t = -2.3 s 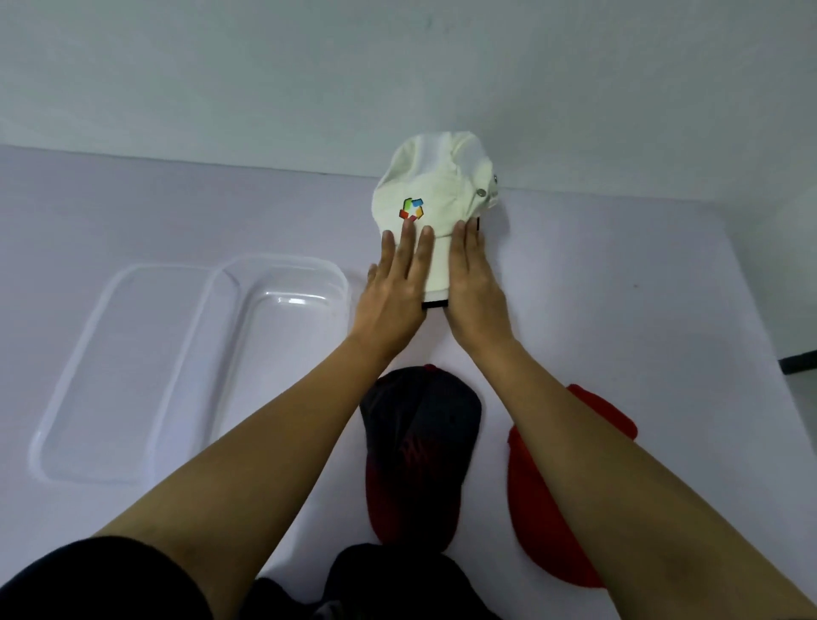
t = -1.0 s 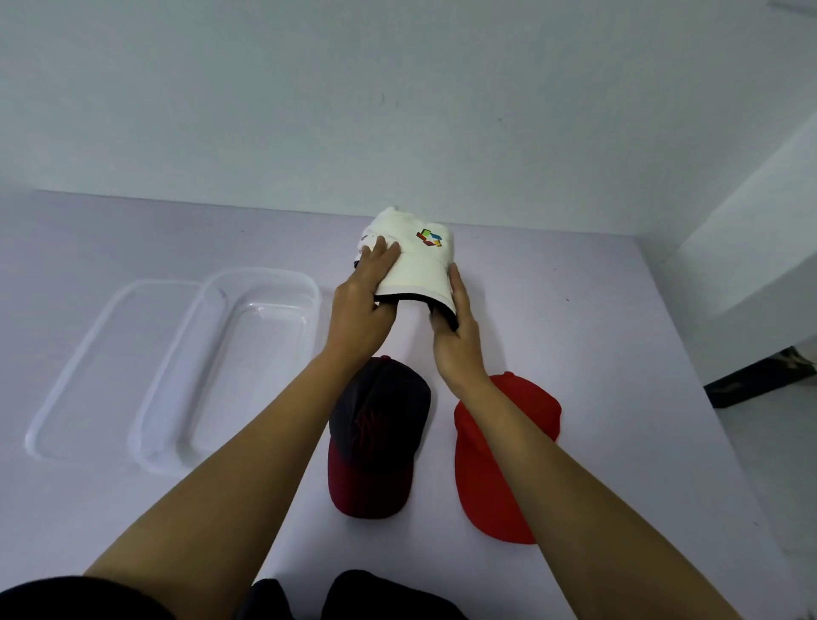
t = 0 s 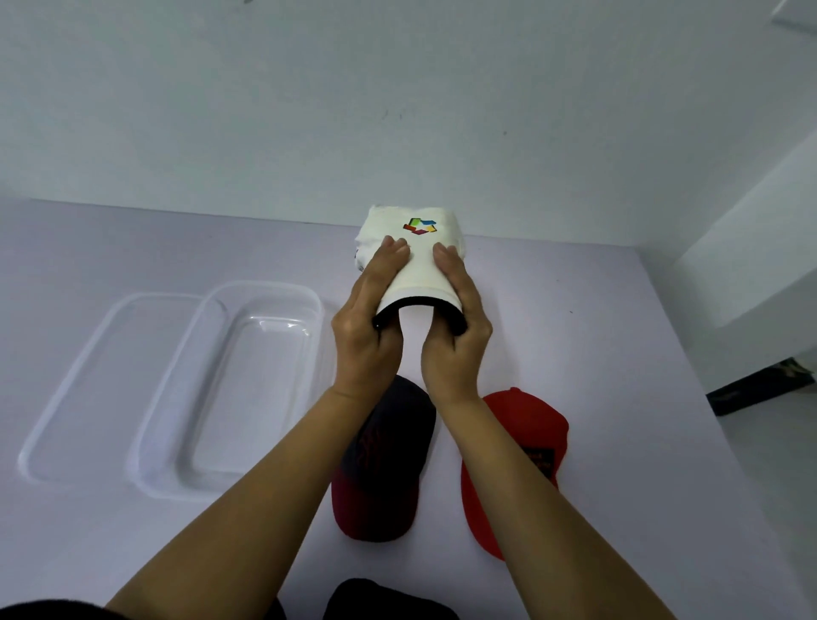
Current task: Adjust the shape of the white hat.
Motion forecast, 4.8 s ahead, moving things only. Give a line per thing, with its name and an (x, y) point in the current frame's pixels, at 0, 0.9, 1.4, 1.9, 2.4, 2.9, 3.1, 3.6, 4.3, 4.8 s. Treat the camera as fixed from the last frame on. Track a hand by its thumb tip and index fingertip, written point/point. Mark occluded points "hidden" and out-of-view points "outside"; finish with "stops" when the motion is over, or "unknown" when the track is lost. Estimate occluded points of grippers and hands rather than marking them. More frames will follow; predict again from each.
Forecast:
white cap with star logo: (415, 256) (412, 289) (429, 262) (436, 271) (418, 299) (382, 309) (402, 314) (397, 336) (402, 318) (413, 299)
left hand: (391, 288)/(395, 251) (423, 315)/(417, 284) (393, 322)/(399, 256) (389, 352)/(392, 262) (381, 228)/(410, 237) (372, 228)/(384, 245) (383, 223)/(395, 242) (411, 253)/(399, 279) (400, 243)/(389, 270) (383, 300)/(403, 312)
right hand: (426, 291)/(438, 253) (429, 327)/(437, 283) (425, 327)/(478, 262) (437, 329)/(491, 269) (426, 351)/(471, 280) (471, 298)/(463, 245) (432, 253)/(421, 246) (423, 255)/(421, 283) (448, 330)/(419, 325) (444, 314)/(432, 287)

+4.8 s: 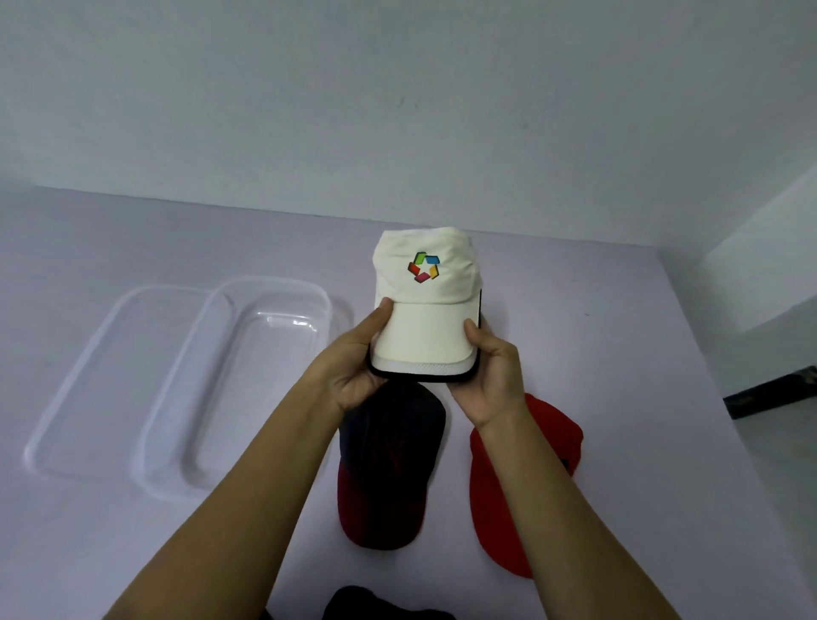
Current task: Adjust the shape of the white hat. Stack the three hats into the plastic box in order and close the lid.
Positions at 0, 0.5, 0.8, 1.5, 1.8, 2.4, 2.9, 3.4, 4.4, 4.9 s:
white cap with star logo: (426, 303) (428, 304) (433, 319) (422, 326) (416, 335) (409, 332) (406, 329) (403, 326) (402, 317) (402, 317)
left hand: (395, 304)/(415, 316) (405, 310)/(411, 318) (420, 327)/(406, 319) (403, 287)/(403, 273) (397, 293)/(392, 294) (400, 279)/(394, 297) (377, 287)/(373, 271) (386, 319)/(376, 286) (404, 505)/(350, 421) (388, 514)/(363, 451)
right hand: (459, 321)/(446, 291) (452, 316)/(440, 313) (451, 331)/(446, 334) (450, 292)/(449, 285) (440, 295)/(441, 298) (425, 287)/(425, 302) (434, 300)/(442, 284) (414, 323)/(435, 295) (416, 428)/(426, 428) (407, 436)/(411, 437)

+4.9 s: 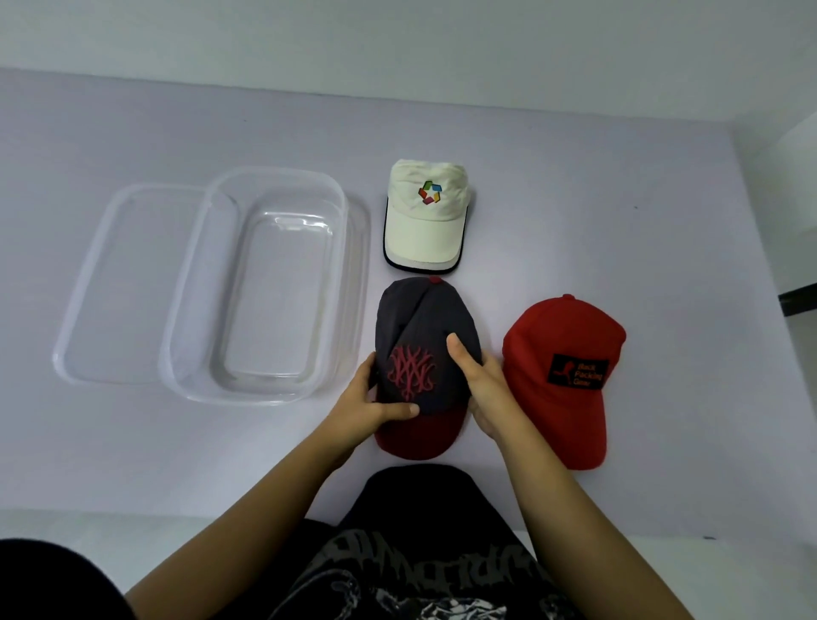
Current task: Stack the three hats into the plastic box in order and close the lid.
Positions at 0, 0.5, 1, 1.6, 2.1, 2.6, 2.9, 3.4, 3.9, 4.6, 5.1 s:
navy cap with maroon brim: (425, 366) (444, 350) (369, 312) (281, 304) (280, 309) (270, 309) (267, 314) (267, 314) (267, 314) (267, 314) (239, 313)
red cap with black patch: (564, 376) (564, 376) (564, 376) (564, 376) (564, 376) (564, 376) (564, 376) (563, 378) (529, 361) (174, 91) (198, 110)
left hand: (421, 408)/(391, 351) (414, 370)/(430, 363) (298, 324)/(332, 294) (261, 294)/(259, 288) (285, 321)/(267, 256) (291, 306)/(257, 246) (411, 317)/(390, 256) (557, 356)/(540, 335) (518, 342)/(528, 331) (132, 77)/(179, 73) (169, 115)/(204, 112)
right hand: (439, 334)/(440, 336) (483, 315)/(458, 312) (373, 268)/(391, 258) (322, 293)/(345, 288) (326, 306)/(346, 285) (344, 301)/(361, 278) (460, 313)/(473, 283) (554, 408)/(594, 363) (536, 397)/(581, 347) (260, 286)/(302, 231) (229, 319)/(248, 266)

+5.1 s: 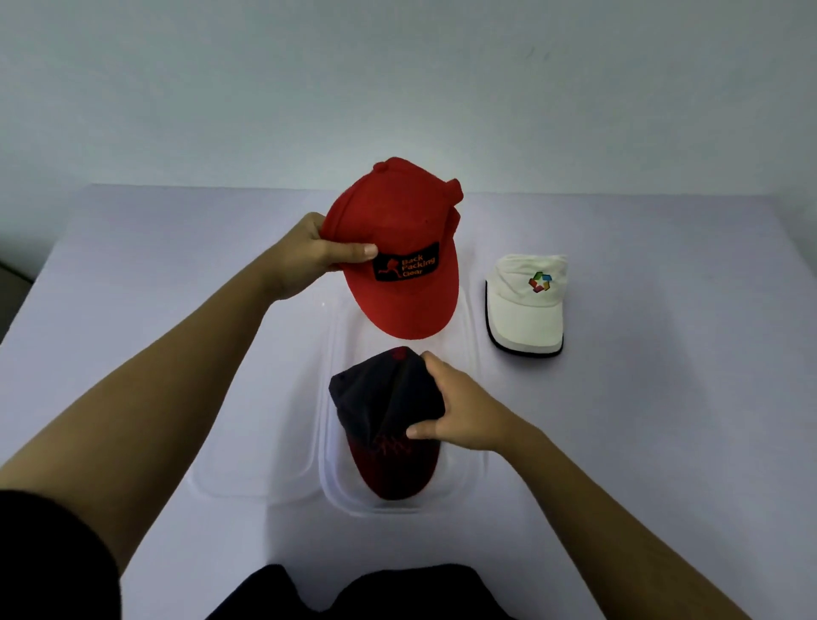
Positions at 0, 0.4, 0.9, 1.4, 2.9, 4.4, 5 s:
white cap with star logo: (526, 303) (526, 303) (526, 303) (526, 303) (526, 303) (427, 203) (398, 204)
navy cap with maroon brim: (389, 419) (390, 424) (395, 416) (402, 419) stops
red cap with black patch: (397, 247) (407, 334) (399, 326) (409, 332) (414, 331) (414, 331) (393, 328)
left hand: (381, 256)/(386, 243) (381, 359)/(376, 362) (357, 369)/(362, 366) (376, 360)/(382, 370) (509, 268)/(495, 230) (418, 187)/(383, 160) (382, 201)/(350, 165)
right hand: (403, 433)/(404, 374) (400, 435)/(407, 379) (410, 408)/(441, 351) (421, 408)/(443, 347) (549, 323)/(578, 319) (478, 250)/(455, 267) (391, 344)/(408, 306)

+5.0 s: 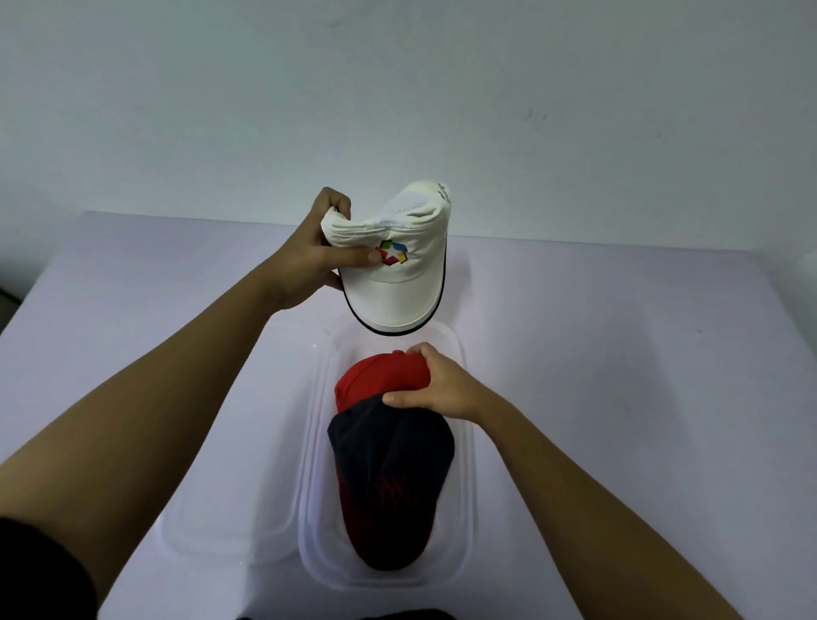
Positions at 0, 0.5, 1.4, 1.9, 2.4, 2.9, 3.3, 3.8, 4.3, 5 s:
white cap with star logo: (393, 261) (407, 332) (400, 343) (394, 341) stops
red cap with black patch: (383, 377) (381, 396) (393, 378) stops
clear plastic lid: (243, 441) (243, 441) (243, 441) (243, 441) (243, 441) (243, 441) (243, 441) (248, 438) (176, 350) (389, 440)
left hand: (377, 261)/(347, 222) (388, 353)/(371, 319) (377, 348)/(366, 329) (378, 376)/(372, 359) (391, 357)/(387, 334) (429, 403)/(391, 353) (338, 377)/(316, 345) (224, 457)/(163, 466) (129, 387)/(66, 347) (329, 454)/(303, 414)
right hand: (380, 399)/(400, 356) (381, 423)/(392, 364) (425, 348)/(426, 333) (415, 372)/(431, 375) (421, 327)/(417, 322) (398, 322)/(397, 324) (428, 326)/(423, 315) (459, 490)/(459, 464) (457, 468)/(479, 437) (441, 456)/(472, 422)

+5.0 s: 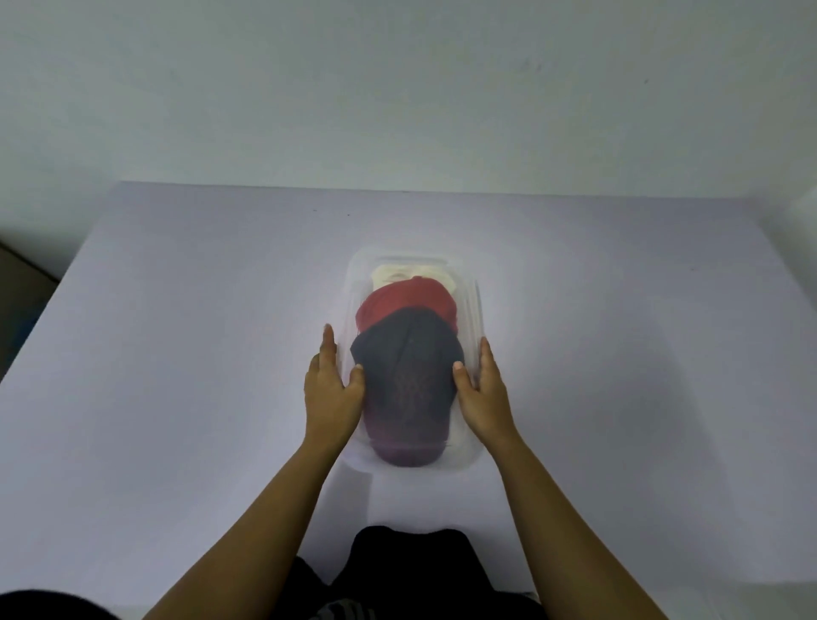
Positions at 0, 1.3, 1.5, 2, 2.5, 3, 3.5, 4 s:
white cap with star logo: (412, 272) (412, 272) (412, 272) (412, 272) (412, 272) (412, 272) (412, 272) (471, 188)
navy cap with maroon brim: (407, 384) (407, 384) (407, 384) (407, 384) (407, 384) (407, 384) (407, 384) (467, 277)
red cap with black patch: (407, 297) (407, 297) (407, 297) (407, 297) (407, 297) (407, 297) (407, 297) (467, 208)
clear plastic lid: (410, 352) (411, 354) (411, 353) (411, 352) (408, 354) (406, 356) (411, 344) (471, 247)
clear plastic box: (410, 362) (410, 362) (410, 362) (410, 362) (410, 362) (410, 362) (412, 355) (469, 263)
left hand: (359, 360)/(334, 330) (361, 359)/(345, 331) (358, 358)/(344, 329) (361, 358)/(346, 333) (379, 282)/(361, 256) (377, 282)/(363, 255) (375, 393)/(351, 387) (433, 288)/(413, 289)
right hand: (456, 360)/(482, 336) (443, 358)/(476, 330) (452, 355)/(476, 329) (444, 362)/(477, 357) (443, 360)/(475, 356) (443, 361)/(476, 356) (452, 352)/(477, 350) (509, 253)/(519, 263)

